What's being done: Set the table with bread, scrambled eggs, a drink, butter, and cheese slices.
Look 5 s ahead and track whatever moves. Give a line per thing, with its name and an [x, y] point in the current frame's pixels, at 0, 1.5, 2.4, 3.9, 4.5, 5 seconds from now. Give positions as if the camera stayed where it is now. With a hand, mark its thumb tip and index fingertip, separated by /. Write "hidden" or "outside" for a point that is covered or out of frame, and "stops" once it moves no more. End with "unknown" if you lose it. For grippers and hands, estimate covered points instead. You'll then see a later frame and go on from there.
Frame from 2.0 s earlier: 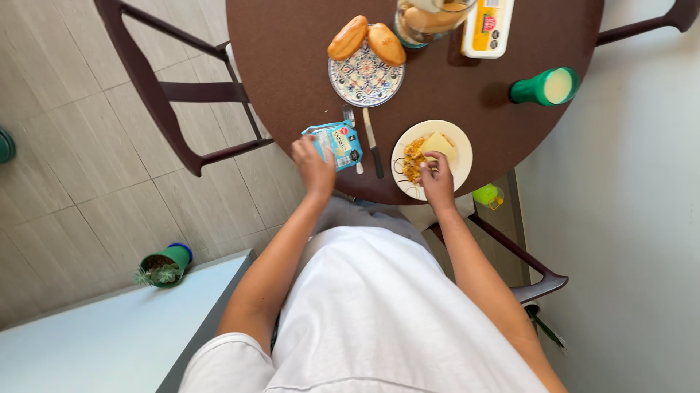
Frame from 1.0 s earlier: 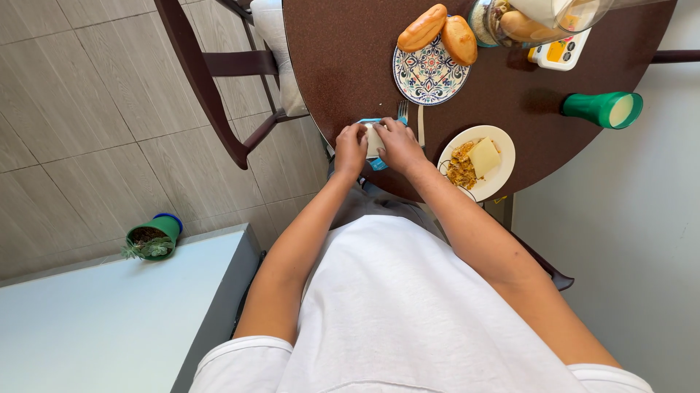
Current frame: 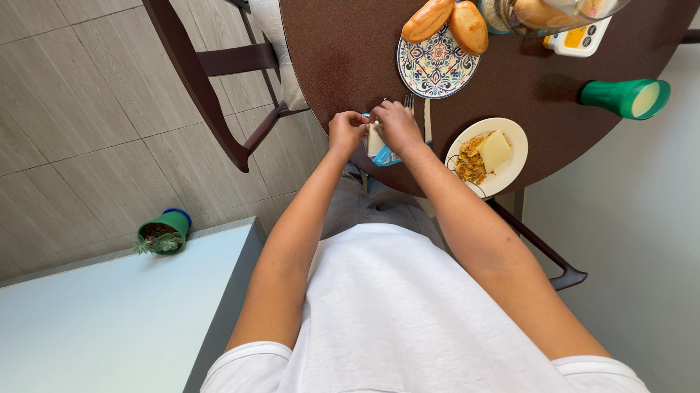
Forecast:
blue cheese packet: [383, 148] [380, 148] [382, 146] [383, 150] [384, 148] [394, 137]
stack of cheese slices: [376, 140] [373, 139] [377, 137] [378, 136] [379, 134] [389, 125]
translucent separator paper: [376, 139] [372, 136] [377, 134] [378, 135] [381, 144] [400, 130]
left hand: [368, 124]/[367, 123] [366, 130]/[369, 125] [374, 131]/[370, 117] [371, 124]/[372, 118] [373, 124]/[374, 115] [379, 129]/[375, 111]
right hand: [375, 130]/[373, 122] [375, 120]/[378, 118] [383, 129]/[380, 119] [386, 122]/[388, 119] [390, 139]/[389, 136] [412, 120]/[414, 106]

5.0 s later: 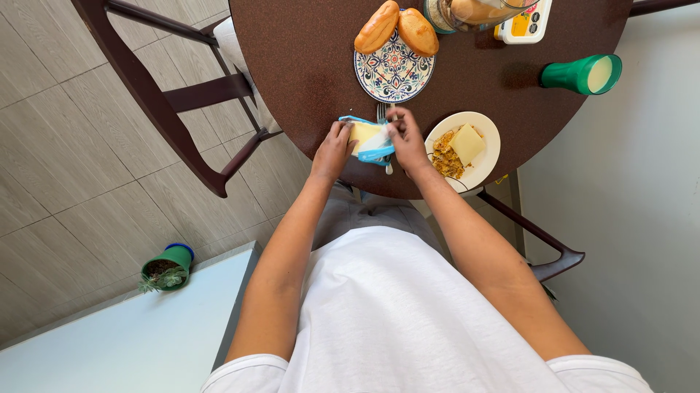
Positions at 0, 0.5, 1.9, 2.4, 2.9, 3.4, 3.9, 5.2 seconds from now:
blue cheese packet: [373, 146] [377, 132] [370, 143] [367, 150] stops
translucent separator paper: [377, 139] [388, 122] [398, 55] stops
left hand: [357, 140]/[351, 124] [358, 151]/[361, 120] [352, 131]/[351, 123] [358, 132]/[355, 120] [360, 148]/[357, 128] [365, 152]/[358, 124] [364, 150]/[357, 125] [364, 144]/[339, 135]
right hand: [387, 128]/[387, 114] [398, 111]/[403, 91] [379, 106]/[379, 102] [363, 132]/[362, 115] [364, 135]/[370, 121] [367, 129]/[369, 117] [363, 126]/[364, 118] [369, 131]/[373, 123]

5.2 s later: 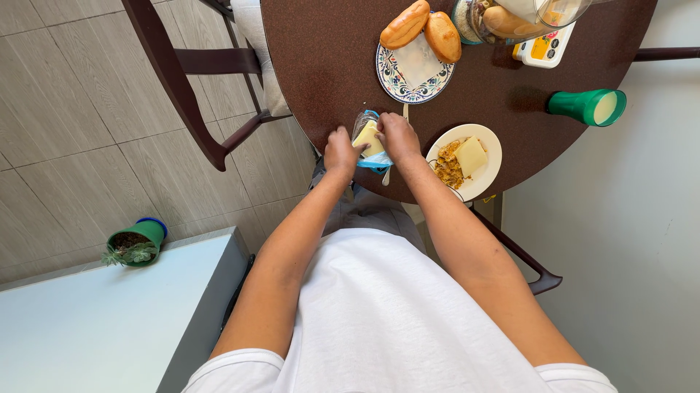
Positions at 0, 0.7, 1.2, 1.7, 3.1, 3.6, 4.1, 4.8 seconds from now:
single cheese slice: [369, 139] [365, 138] [370, 141] [369, 142] [375, 110] [414, 137] [444, 176] [467, 210]
stack of cheese slices: [369, 138] [365, 133] [370, 135] [367, 134] [367, 138] [375, 123] stops
white separator paper: hidden hidden hidden hidden [372, 106] [407, 110] [448, 166] [464, 199]
left hand: [369, 147]/[345, 134] [358, 150]/[353, 147] [358, 150]/[355, 149] [362, 162]/[355, 144] [366, 139]/[343, 124] [399, 121]/[407, 123] [450, 170]/[450, 164] [470, 195]/[466, 196]
right hand: [376, 135]/[382, 128] [376, 134]/[381, 130] [377, 140]/[383, 131] [377, 134]/[375, 134] [394, 107]/[392, 106] [433, 130]/[429, 122] [453, 179]/[443, 164] [478, 204]/[467, 194]

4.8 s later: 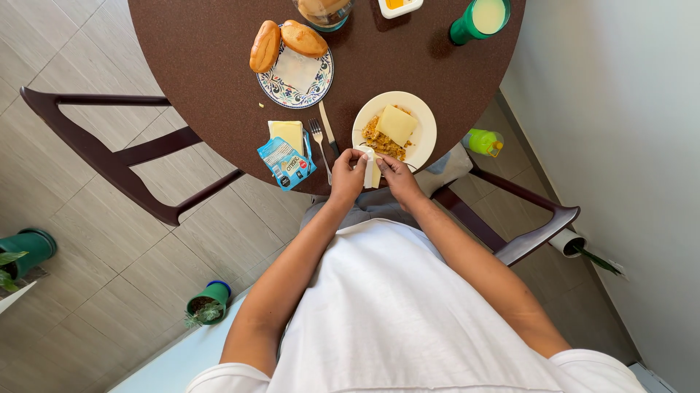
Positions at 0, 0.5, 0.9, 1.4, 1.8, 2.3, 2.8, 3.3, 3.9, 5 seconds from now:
blue cheese packet: [285, 163] [285, 163] [285, 163] [285, 163] [285, 163] [289, 156] [297, 161] [295, 165] [289, 170] [305, 161]
single cheese slice: [374, 170] [386, 157] [399, 151] [370, 136] [375, 132] stops
white separator paper: [365, 162] [356, 159] [326, 167] [323, 179] [318, 180] [338, 153] [287, 120] [264, 137] [273, 144] hidden
left hand: [368, 156]/[367, 157] [342, 149]/[342, 152] [308, 153]/[308, 155] [305, 165]/[303, 168] [306, 173]/[298, 168] [269, 151]/[249, 148] [272, 156]/[254, 145] [271, 159]/[261, 151] [263, 157]/[257, 152] [305, 148]/[301, 147]
right hand: [378, 160]/[369, 155] [397, 151]/[389, 149] [404, 152]/[408, 141] [378, 137]/[374, 124] [344, 151]/[343, 134] [346, 144]/[344, 138] [294, 107]/[292, 100] [272, 139]/[258, 119] [277, 149]/[277, 130] [305, 150]/[308, 132]

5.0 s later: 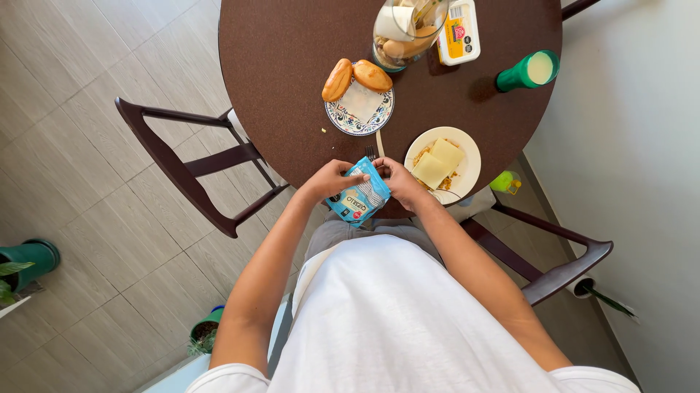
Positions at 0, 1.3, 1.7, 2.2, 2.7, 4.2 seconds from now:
blue cheese packet: [359, 193] [345, 155] [297, 104] [295, 99] [285, 84] [288, 62]
long golden bread roll: [337, 80] [337, 80] [337, 80] [337, 80] [337, 80] [326, 125]
oval golden bread roll: [372, 76] [372, 76] [372, 76] [372, 76] [372, 76] [369, 149]
left hand: [368, 182]/[359, 181] [327, 134]/[321, 126] [267, 96]/[265, 94] [271, 87]/[265, 80] [266, 86]/[261, 79] [334, 139]/[320, 136]
right hand: [367, 184]/[369, 168] [346, 148]/[344, 143] [290, 87]/[287, 92] [292, 77]/[297, 74] [286, 73]/[293, 44] [360, 162]/[371, 164]

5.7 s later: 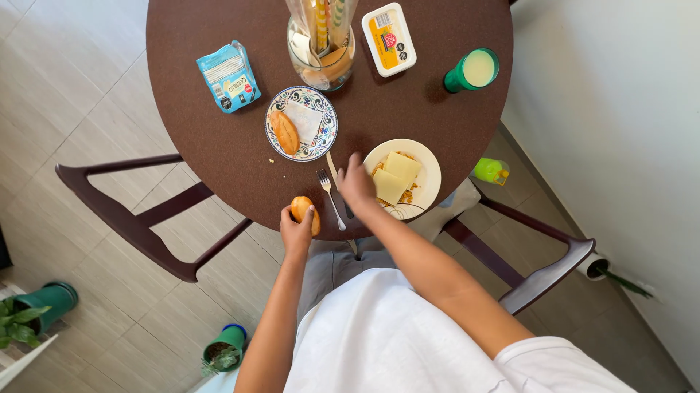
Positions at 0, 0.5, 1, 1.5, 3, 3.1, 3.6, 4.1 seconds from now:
oval golden bread roll: [305, 215] [290, 208] [287, 209] [313, 213] [349, 211] [344, 215] [310, 257] [312, 253]
white and yellow butter tub: [388, 39] [381, 39] [394, 88] stops
left hand: [312, 206]/[299, 206] [296, 205]/[284, 204] [297, 205]/[282, 203] [314, 205]/[309, 199] [350, 198]/[342, 196] [346, 201]/[339, 198] [307, 245]/[303, 240] [309, 242]/[305, 234]
right hand: [340, 171]/[353, 163] [369, 69]/[406, 20] [388, 123]/[415, 73] [418, 198]/[421, 197] [416, 200]/[418, 200] [420, 195]/[427, 194] [408, 108]/[414, 110] [426, 128]/[460, 119]

